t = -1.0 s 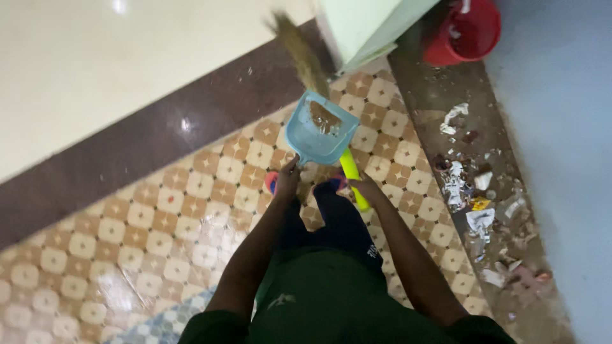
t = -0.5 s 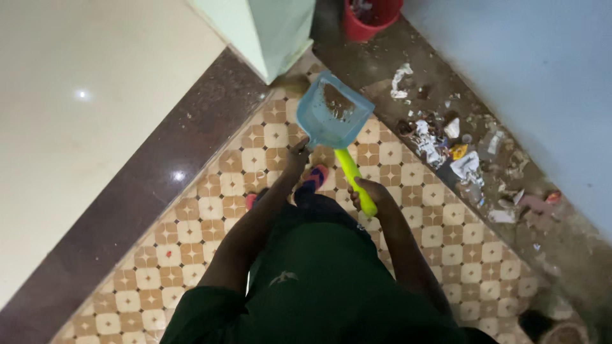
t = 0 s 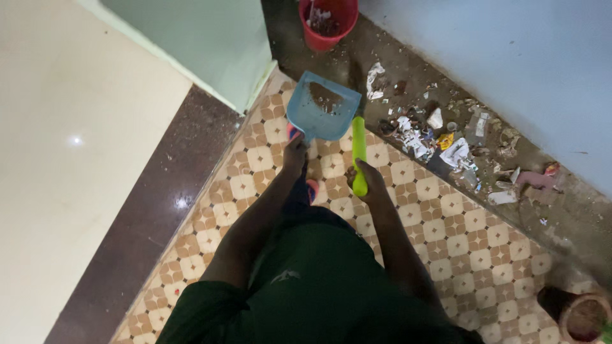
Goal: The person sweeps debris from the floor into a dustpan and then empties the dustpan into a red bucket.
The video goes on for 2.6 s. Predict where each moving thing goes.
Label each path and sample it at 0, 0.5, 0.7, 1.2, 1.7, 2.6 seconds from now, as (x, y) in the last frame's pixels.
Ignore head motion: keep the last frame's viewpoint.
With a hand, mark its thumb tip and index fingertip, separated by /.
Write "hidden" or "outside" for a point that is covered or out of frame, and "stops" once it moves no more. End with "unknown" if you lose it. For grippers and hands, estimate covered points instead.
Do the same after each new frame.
light blue plastic dustpan: (322, 108) (323, 84) (333, 51) (362, 22) (323, 80) (205, 178)
grass broom with yellow-green handle: (359, 134) (344, 120) (345, 111) (351, 106) (334, 123) (234, 208)
left hand: (306, 144)/(307, 135) (313, 113)/(316, 107) (331, 67)/(330, 74) (345, 40)/(346, 39) (314, 114)/(312, 104) (237, 213)/(229, 204)
right hand: (358, 161)/(355, 163) (347, 142)/(341, 145) (348, 141)/(343, 145) (357, 136)/(349, 141) (358, 152)/(350, 157) (288, 232)/(287, 215)

